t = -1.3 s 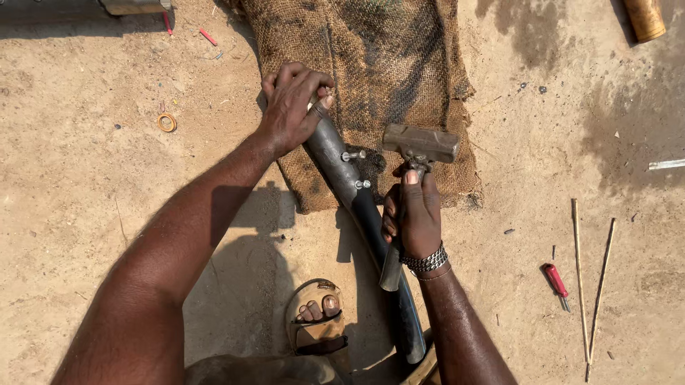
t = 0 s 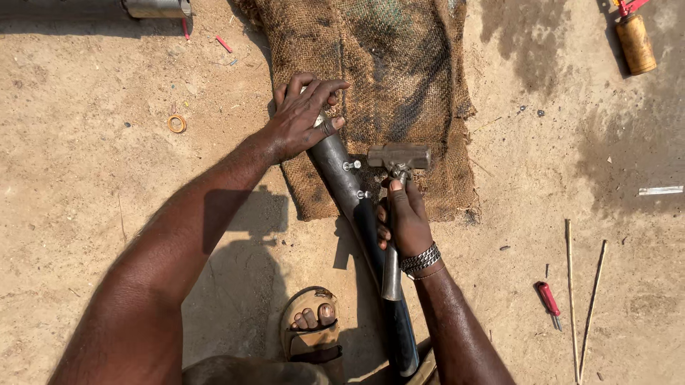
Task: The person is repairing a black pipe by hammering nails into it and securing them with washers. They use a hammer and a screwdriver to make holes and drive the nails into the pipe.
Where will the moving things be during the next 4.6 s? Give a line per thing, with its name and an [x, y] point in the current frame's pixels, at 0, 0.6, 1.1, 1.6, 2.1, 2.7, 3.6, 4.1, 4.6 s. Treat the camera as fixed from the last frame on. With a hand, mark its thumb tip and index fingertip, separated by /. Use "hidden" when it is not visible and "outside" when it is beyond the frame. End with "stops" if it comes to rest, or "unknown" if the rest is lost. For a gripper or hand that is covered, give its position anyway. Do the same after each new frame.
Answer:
metal hammer: [397, 184] [383, 186] [415, 192] [422, 206] [375, 186] [407, 140] [377, 181] [414, 184] [410, 145]
black pipe with two bolts: [366, 227] [364, 227] [370, 233] [364, 227] [363, 234] [368, 232] [367, 230] [353, 238] [349, 196]
left hand: [346, 132]/[344, 87] [344, 131]/[343, 86] [346, 137]/[346, 89] [345, 141]/[344, 89] [336, 132]/[344, 91] [338, 125]/[346, 88] [334, 132]/[347, 89] [355, 140]/[365, 100] [326, 121]/[330, 83]
right hand: [393, 192]/[383, 194] [381, 187]/[388, 173] [413, 184]/[399, 190] [410, 199]/[404, 196] [374, 189]/[384, 177] [388, 148]/[392, 129] [369, 189]/[380, 174] [404, 189]/[424, 148] [404, 167]/[426, 145]

